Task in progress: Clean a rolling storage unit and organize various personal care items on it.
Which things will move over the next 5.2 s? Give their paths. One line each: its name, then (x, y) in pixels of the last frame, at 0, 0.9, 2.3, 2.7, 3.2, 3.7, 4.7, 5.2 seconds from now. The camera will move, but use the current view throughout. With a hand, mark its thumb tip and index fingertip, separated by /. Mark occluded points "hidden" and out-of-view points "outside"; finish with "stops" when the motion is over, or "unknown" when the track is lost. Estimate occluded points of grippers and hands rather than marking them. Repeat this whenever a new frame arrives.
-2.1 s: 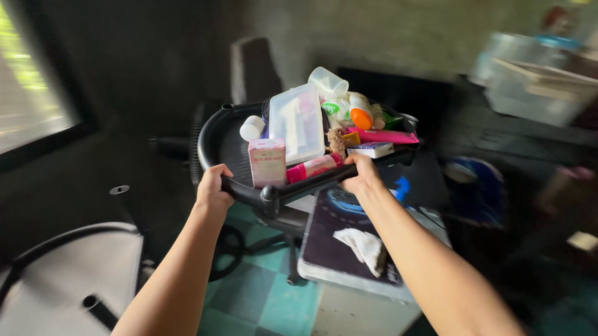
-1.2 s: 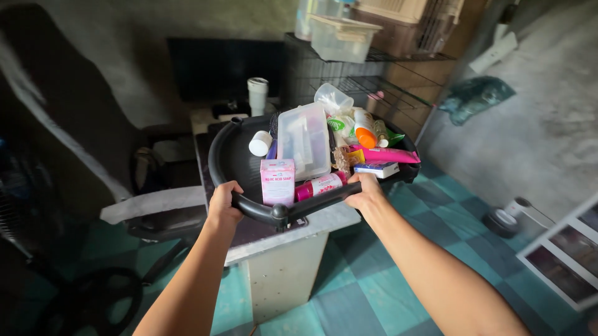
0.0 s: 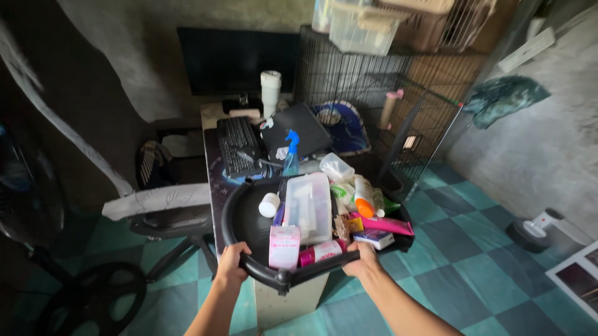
black tray loaded with toiletries: (313, 228) (302, 230) (301, 237) (303, 236) (306, 239) (290, 230) (296, 221) (305, 241)
blue spray bottle: (292, 157) (292, 157) (292, 157) (292, 157) (292, 154) (288, 162) (234, 172) (226, 175)
small translucent plastic case: (308, 207) (298, 213) (296, 221) stops
left hand: (248, 250)/(242, 241) (244, 255)/(239, 247) (235, 245)/(225, 255) (235, 245)/(225, 257) (233, 244)/(225, 269) (229, 246)/(228, 267) (243, 238)/(236, 254) (237, 239)/(224, 250)
right hand: (354, 239)/(361, 243) (337, 252)/(342, 253) (344, 233)/(352, 267) (316, 217)/(315, 221) (283, 171)/(295, 163) (279, 164)/(292, 159) (230, 179)/(238, 167) (335, 174)/(336, 169)

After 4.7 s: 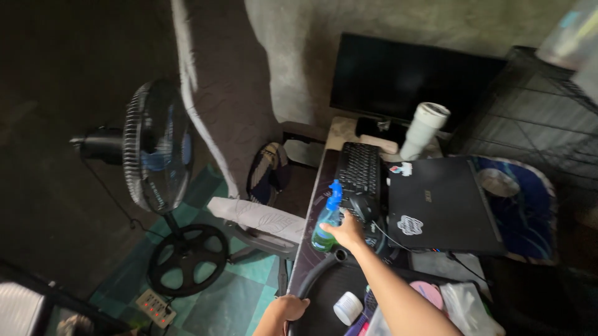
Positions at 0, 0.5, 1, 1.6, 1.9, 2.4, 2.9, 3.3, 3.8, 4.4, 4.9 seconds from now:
black tray loaded with toiletries: (383, 315) outside outside outside outside outside outside outside outside outside (378, 329)
left hand: (309, 298)/(294, 309) (301, 296)/(284, 296) (296, 297)/(282, 300) (297, 294)/(288, 273) (312, 289)/(328, 261) (351, 273)/(368, 263) (332, 287)/(343, 269) (300, 321)/(308, 292) (289, 334)/(282, 290) (290, 333)/(280, 280) (300, 311)/(292, 273)
right hand: (322, 225)/(338, 210) (477, 291)/(481, 284) (500, 335)/(500, 320) (467, 306)/(465, 290) (463, 313)/(445, 286) (449, 300)/(441, 281) (480, 324)/(479, 309) outside outside outside outside

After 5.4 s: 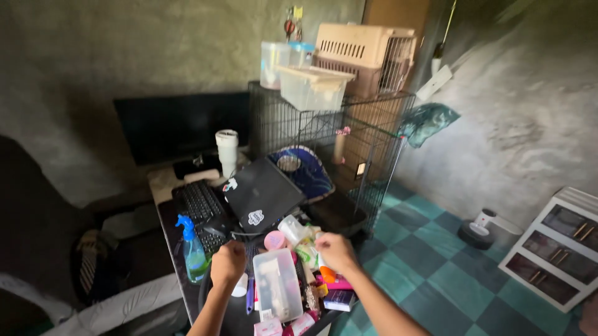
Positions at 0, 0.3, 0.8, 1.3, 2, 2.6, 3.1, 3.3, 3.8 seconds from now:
clear plastic storage box: (312, 91) (312, 91) (312, 91) (317, 87) (313, 100) (315, 100) (318, 59) (303, 57) (230, 77)
beige box lid with handle: (315, 73) (315, 73) (315, 73) (316, 65) (310, 75) (313, 75) (255, 50) (212, 58) (127, 111)
left hand: (240, 247)/(243, 246) (250, 214)/(250, 215) (284, 138)/(286, 142) (308, 81)/(307, 88) (302, 78)/(300, 81) (294, 88)/(297, 90) (246, 80)/(248, 80) (213, 91)/(214, 91) (109, 163)/(110, 159)
right hand: (320, 245)/(318, 242) (351, 212)/(348, 204) (364, 123)/(367, 120) (350, 85)/(347, 80) (338, 85)/(334, 87) (331, 75)/(325, 84) (332, 78)/(330, 82) (322, 77)/(318, 82) (267, 117)/(265, 117)

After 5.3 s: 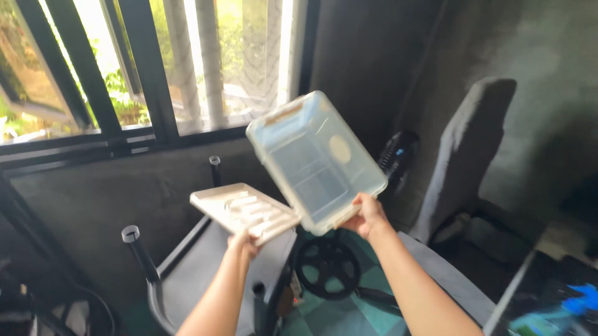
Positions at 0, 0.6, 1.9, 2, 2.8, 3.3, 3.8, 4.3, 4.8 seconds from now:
clear plastic storage box: (316, 163) (262, 168) (241, 207) (241, 210) (247, 222) (249, 217) (247, 214) (247, 214) hidden
beige box lid with handle: (245, 211) (251, 235) (250, 242) (249, 243) (250, 243) (247, 228) (247, 228) (247, 228) hidden
left hand: (254, 233)/(249, 220) (282, 265)/(283, 269) (246, 272)/(251, 273) (243, 269)/(246, 273) (240, 275)/(245, 276) (251, 268)/(248, 284) (253, 228)/(255, 231) (339, 203)/(343, 204) (508, 325)/(493, 331)
right hand: (355, 199)/(344, 200) (318, 203)/(321, 198) (295, 226)/(298, 218) (294, 229)/(299, 220) (294, 236)/(308, 223) (285, 240)/(299, 240) (291, 245)/(303, 243) (403, 258)/(403, 268) outside

